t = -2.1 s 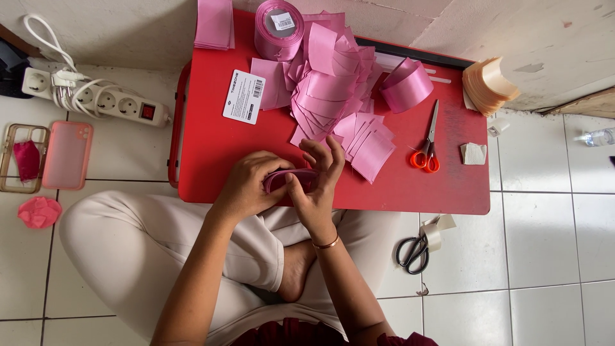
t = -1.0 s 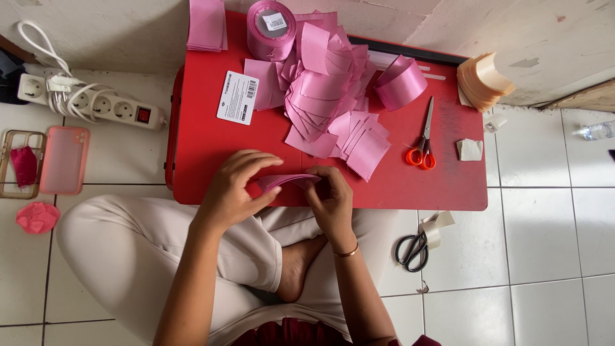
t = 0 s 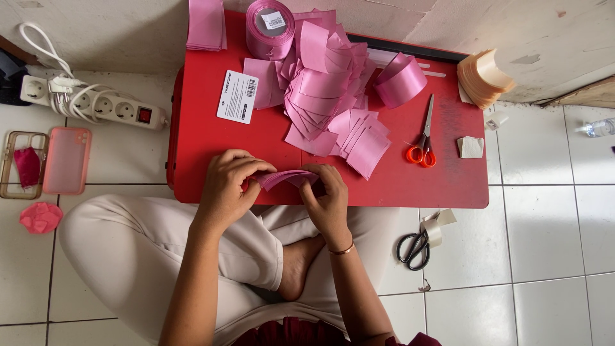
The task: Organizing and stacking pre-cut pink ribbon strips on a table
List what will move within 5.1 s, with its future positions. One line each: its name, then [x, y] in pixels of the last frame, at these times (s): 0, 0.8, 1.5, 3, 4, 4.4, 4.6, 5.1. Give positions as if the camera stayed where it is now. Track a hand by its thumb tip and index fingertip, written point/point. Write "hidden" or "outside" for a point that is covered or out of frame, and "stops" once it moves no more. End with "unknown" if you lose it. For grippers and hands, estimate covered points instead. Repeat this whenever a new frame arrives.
bunch of pink ribbon strips: [286, 178] [288, 179] [278, 181] [201, 13] [198, 22] stops
bunch of pink ribbon strips: [365, 151] [365, 151] [365, 151] [365, 151] [365, 151] [359, 147] [360, 160] [293, 129]
left hand: [254, 181]/[274, 172] [275, 205]/[277, 169] [265, 178]/[263, 173] [186, 24]/[179, 16] [256, 138]/[243, 103] [265, 144]/[258, 114] [261, 144]/[256, 117] [250, 140]/[265, 148]
right hand: [304, 181]/[302, 172] [305, 180]/[300, 174] [294, 190]/[298, 184] [295, 190]/[296, 179] [324, 178]/[325, 173] [342, 170]/[357, 143] [357, 165]/[354, 156] [309, 118]/[316, 122]

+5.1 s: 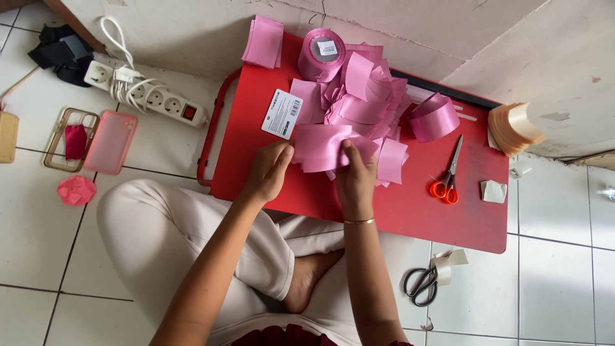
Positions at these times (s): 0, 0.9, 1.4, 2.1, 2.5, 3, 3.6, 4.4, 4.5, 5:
bunch of pink ribbon strips: [329, 147] [315, 158] [290, 160] [316, 161] [309, 171] [310, 174] [314, 178] [308, 188] [309, 187] [320, 179]
left hand: [287, 151]/[297, 161] [289, 156]/[291, 133] [302, 155]/[303, 142] [296, 155]/[300, 136] [286, 153]/[305, 143] [309, 187]/[312, 144] [294, 143]/[308, 136] [305, 163]/[316, 150] [313, 194]/[317, 163] [308, 190]/[293, 161]
right hand: [345, 140]/[351, 144] [320, 160]/[325, 158] [295, 165]/[292, 164] [332, 164]/[333, 158] [322, 179]/[323, 172] [319, 177]/[323, 175] [305, 187]/[317, 174] [309, 189]/[319, 184] [310, 189]/[319, 185] [316, 183]/[324, 184]

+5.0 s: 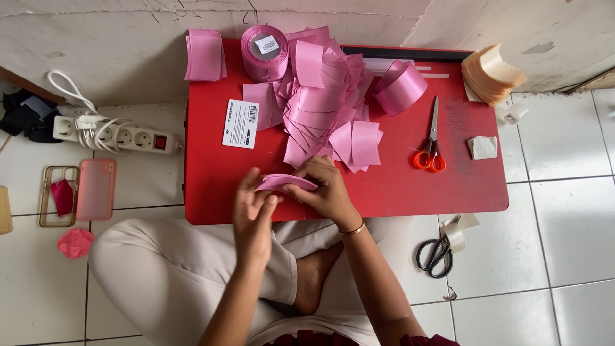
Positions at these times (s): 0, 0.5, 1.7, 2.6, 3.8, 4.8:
bunch of pink ribbon strips: [285, 183] [272, 155] [205, 49] [205, 42] [203, 58] [203, 58]
bunch of pink ribbon strips: hidden hidden hidden hidden [323, 125] [286, 186]
left hand: [277, 196]/[257, 170] [268, 147]/[258, 145] [223, 52]/[177, 63] [224, 53]/[179, 23] [265, 154]/[252, 127] [283, 198]/[285, 158]
right hand: [284, 186]/[293, 186] [291, 188]/[301, 171] [295, 187]/[301, 179] [291, 187]/[296, 178] [315, 125]/[305, 122] [306, 195]/[309, 186]

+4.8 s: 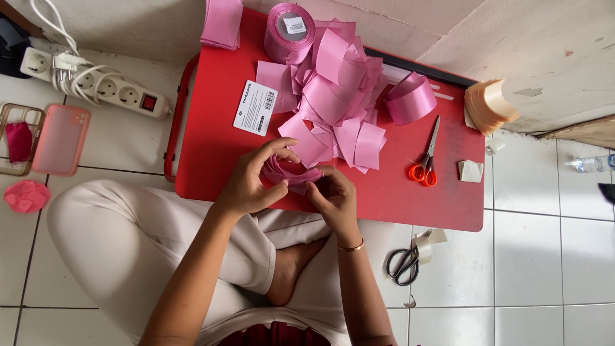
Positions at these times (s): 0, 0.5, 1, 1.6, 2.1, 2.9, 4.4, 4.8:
bunch of pink ribbon strips: [290, 174] [300, 171] [303, 175] [303, 172] [305, 171] [307, 171] [307, 167] [282, 140]
left hand: [287, 186]/[298, 145] [284, 175]/[288, 138] [285, 181]/[299, 139] [288, 183]/[303, 147] [288, 181]/[303, 153] [294, 171]/[300, 163] [290, 165]/[293, 162] [263, 153]/[258, 145]
right hand: [306, 187]/[310, 178] [315, 182]/[323, 173] [308, 187]/[321, 162] [310, 183]/[319, 158] [306, 182]/[305, 171] [326, 176]/[331, 179] [315, 186]/[328, 176] [316, 182]/[329, 175]

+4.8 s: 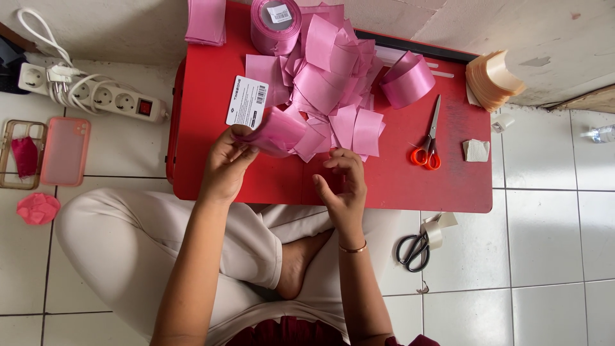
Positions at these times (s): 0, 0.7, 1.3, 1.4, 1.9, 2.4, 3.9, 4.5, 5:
bunch of pink ribbon strips: [276, 133] [281, 138] [300, 155] [304, 160] [310, 166] [302, 164] [303, 171] [312, 139] [268, 130]
left hand: [258, 147]/[252, 139] [263, 151]/[252, 143] [282, 156]/[284, 152] [288, 160]/[292, 155] [291, 170]/[294, 160] [294, 178]/[296, 159] [289, 177]/[297, 162] [258, 150]/[270, 156] [265, 144]/[265, 152]
right hand: [312, 173]/[325, 165] [281, 168]/[298, 144] [315, 168]/[324, 160] [324, 173]/[329, 169] [312, 184]/[345, 144] [312, 176]/[325, 150] [317, 175]/[321, 161] [309, 159]/[311, 160] [272, 150]/[276, 149]

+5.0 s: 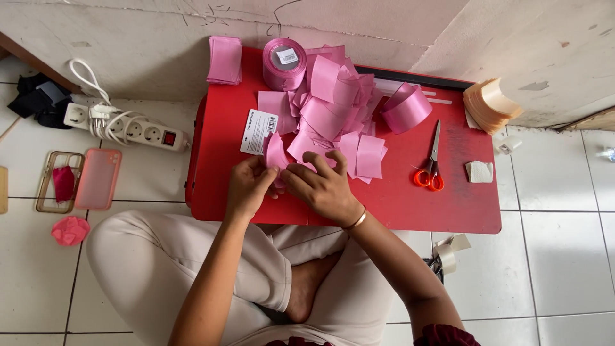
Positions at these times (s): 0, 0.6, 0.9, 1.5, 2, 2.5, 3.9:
bunch of pink ribbon strips: [278, 157] [231, 58] [230, 49] [229, 54] [224, 52] [226, 52] [219, 60]
left hand: [276, 169]/[276, 177] [216, 72]/[213, 79] [213, 59]/[205, 70] [236, 46]/[185, 53] [235, 55]/[195, 44] [237, 60]/[195, 35] [278, 173]/[267, 143]
right hand: [281, 175]/[285, 174] [343, 135]/[348, 139] [344, 137]/[350, 137] [347, 137]/[351, 138] [344, 133]/[350, 139] [343, 134]/[349, 138] [326, 145]/[331, 112]

